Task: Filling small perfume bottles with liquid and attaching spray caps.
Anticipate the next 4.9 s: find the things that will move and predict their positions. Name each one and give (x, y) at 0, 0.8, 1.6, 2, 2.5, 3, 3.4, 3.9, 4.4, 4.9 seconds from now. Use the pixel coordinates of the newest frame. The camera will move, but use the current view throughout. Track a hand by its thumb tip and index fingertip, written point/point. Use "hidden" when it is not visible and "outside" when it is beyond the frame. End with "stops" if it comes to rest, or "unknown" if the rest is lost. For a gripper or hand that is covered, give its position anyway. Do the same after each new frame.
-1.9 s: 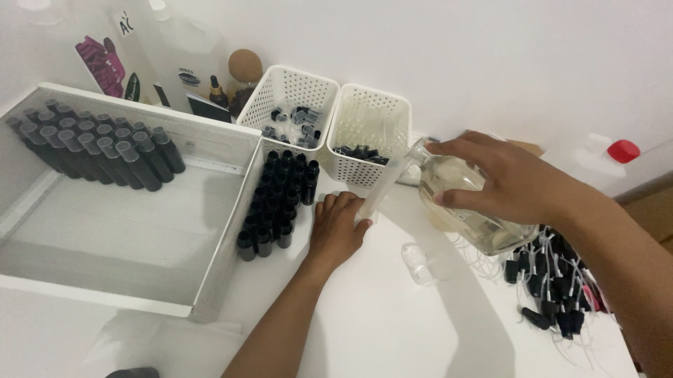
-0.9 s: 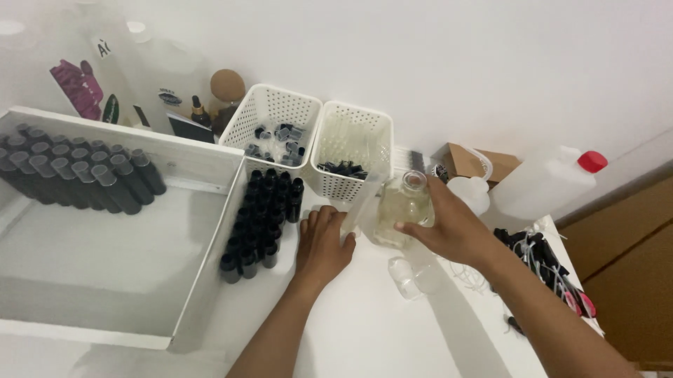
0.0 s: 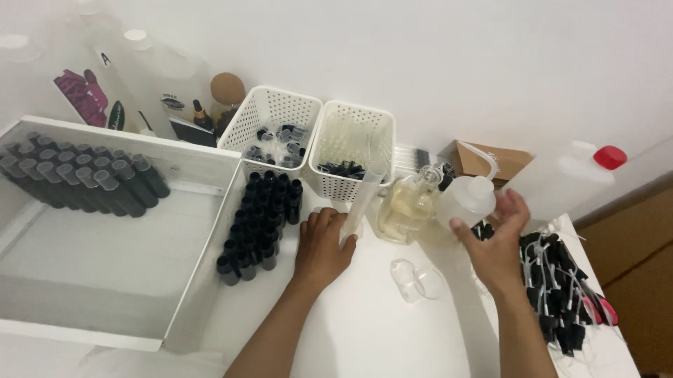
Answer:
plastic squeeze wash bottle: (465, 208) (470, 220) (463, 221) (469, 219) (479, 218) (479, 218) (478, 218) (476, 218) stops
right hand: (455, 225)/(513, 195) (461, 246)/(481, 202) (453, 242)/(478, 205) (459, 241)/(487, 204) (472, 241)/(498, 202) (472, 240)/(497, 199) (470, 240)/(497, 200) (470, 241)/(494, 201) (468, 242)/(492, 200) (465, 241)/(487, 200)

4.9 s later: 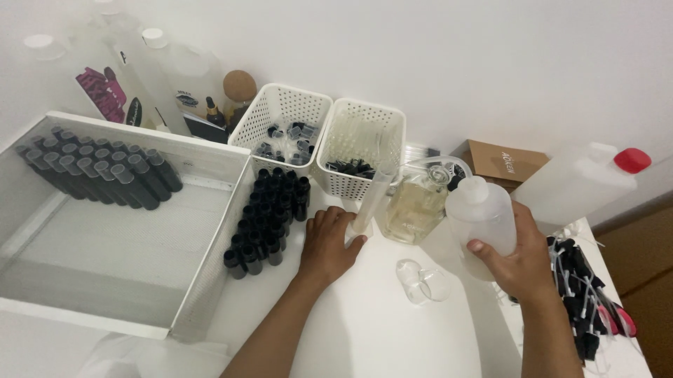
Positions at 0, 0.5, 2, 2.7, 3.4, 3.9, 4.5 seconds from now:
plastic squeeze wash bottle: (482, 220) (469, 221) (432, 199) stops
clear plastic measuring cylinder: (371, 202) (371, 201) (371, 201) (405, 193) (411, 208) stops
small glass beaker: (420, 281) (420, 281) (396, 246) (350, 208) (365, 224) stops
left hand: (363, 238)/(356, 219) (364, 238)/(356, 220) (393, 265)/(385, 224) (358, 221)/(336, 195) (376, 236)/(356, 208) stops
right hand: (474, 242)/(499, 201) (459, 248)/(488, 199) (385, 272)/(394, 226) (411, 192)/(408, 171) (428, 223)/(421, 197) (424, 214)/(411, 193) (425, 213)/(413, 193)

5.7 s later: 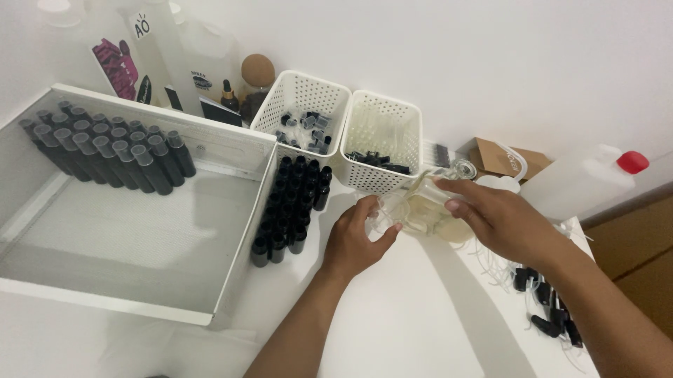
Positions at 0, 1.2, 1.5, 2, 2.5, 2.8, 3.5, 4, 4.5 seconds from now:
clear plastic measuring cylinder: (436, 191) (442, 187) (444, 186) (443, 186) (442, 186) (442, 186) (426, 201) (414, 210) (414, 199)
small glass beaker: (384, 215) (385, 215) (385, 214) (385, 215) (385, 215) (385, 215) (386, 215) (384, 214) (370, 208)
left hand: (396, 228)/(377, 202) (398, 231)/(380, 206) (398, 230)/(379, 206) (400, 230)/(380, 204) (399, 230)/(379, 205) (399, 230)/(380, 206) (399, 228)/(380, 202) (396, 227)/(384, 199) (383, 220)/(364, 195)
right hand: (452, 201)/(437, 181) (457, 199)/(444, 179) (459, 197)/(446, 177) (460, 197)/(445, 177) (458, 198)/(444, 177) (458, 198)/(443, 178) (431, 207)/(418, 196) (430, 213)/(420, 209) (409, 208)/(412, 188)

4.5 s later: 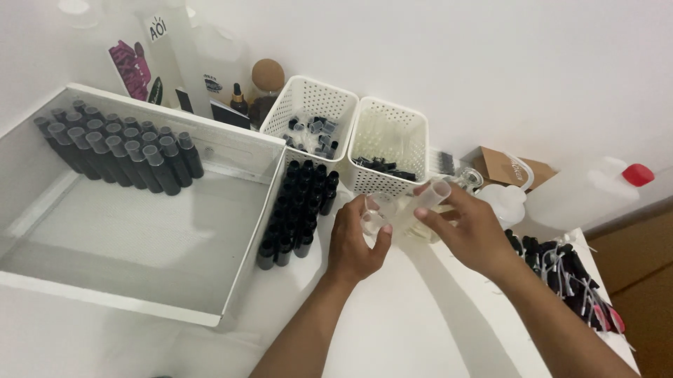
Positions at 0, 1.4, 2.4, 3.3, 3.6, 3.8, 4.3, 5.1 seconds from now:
small glass beaker: (376, 214) (469, 212) (475, 222) (477, 211) (474, 211) (478, 209) (500, 180) (492, 148)
small black perfume bottle: hidden hidden (354, 195) (367, 166) (362, 165) (362, 166) (368, 155) (414, 165)
left hand: (389, 227)/(371, 202) (360, 200)/(358, 188) (357, 196)/(354, 196) (366, 152)/(369, 145) (362, 149)/(364, 146) (360, 149)/(365, 146) (367, 160)/(377, 140) (415, 179)/(417, 150)
right hand: (416, 215)/(419, 196) (456, 224)/(472, 197) (466, 239)/(472, 206) (474, 227)/(483, 194) (468, 228)/(476, 193) (474, 226)/(483, 190) (503, 190)/(506, 151) (492, 160)/(497, 121)

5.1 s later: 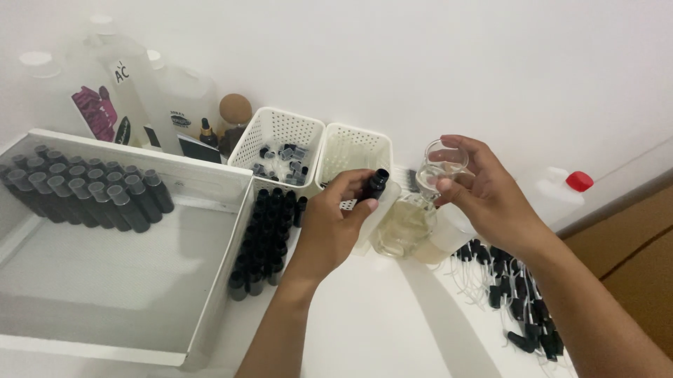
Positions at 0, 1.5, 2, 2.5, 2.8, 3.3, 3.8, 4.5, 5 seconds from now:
small glass beaker: (442, 168) (413, 166) (405, 162) (403, 162) (401, 160) (397, 158) (395, 158) stops
right hand: (443, 180)/(444, 143) (424, 181)/(404, 144) (421, 178)/(397, 139) (417, 176)/(392, 139) (426, 173)/(389, 138) (415, 170)/(385, 136) stops

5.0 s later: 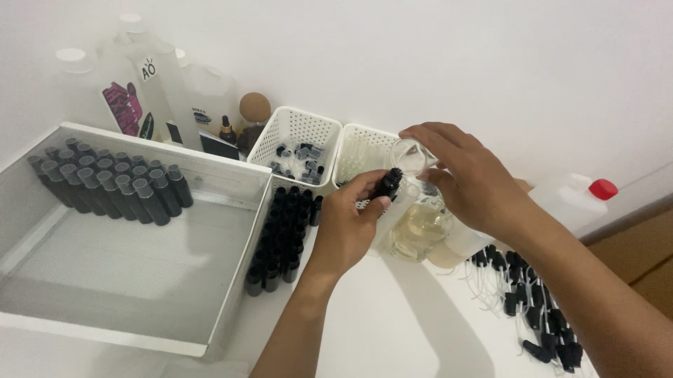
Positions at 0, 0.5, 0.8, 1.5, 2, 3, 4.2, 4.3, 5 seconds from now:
small glass beaker: (413, 158) (411, 158) (409, 158) (406, 159) (406, 158) (423, 161) (473, 340) stops
small black perfume bottle: (387, 186) (386, 186) (385, 187) (384, 187) (384, 188) (387, 191) (363, 180) (364, 179) (373, 185)
black spray cap with dip tube: (538, 351) (538, 351) (538, 351) (538, 351) (538, 351) (538, 351) (551, 341) (600, 316) (498, 176)
left hand: (386, 199)/(389, 173) (385, 200)/(388, 174) (384, 200)/(387, 173) (383, 200)/(387, 174) (384, 199)/(388, 175) (387, 203)/(390, 177) (365, 194)/(359, 169) (368, 192)/(362, 168) (374, 199)/(375, 172)
right hand: (432, 169)/(403, 136) (429, 173)/(402, 137) (430, 173)/(400, 139) (430, 171)/(400, 139) (433, 173)/(400, 141) (462, 170)/(403, 150) (541, 349)/(534, 326) (602, 324)/(602, 300) (510, 174)/(520, 175)

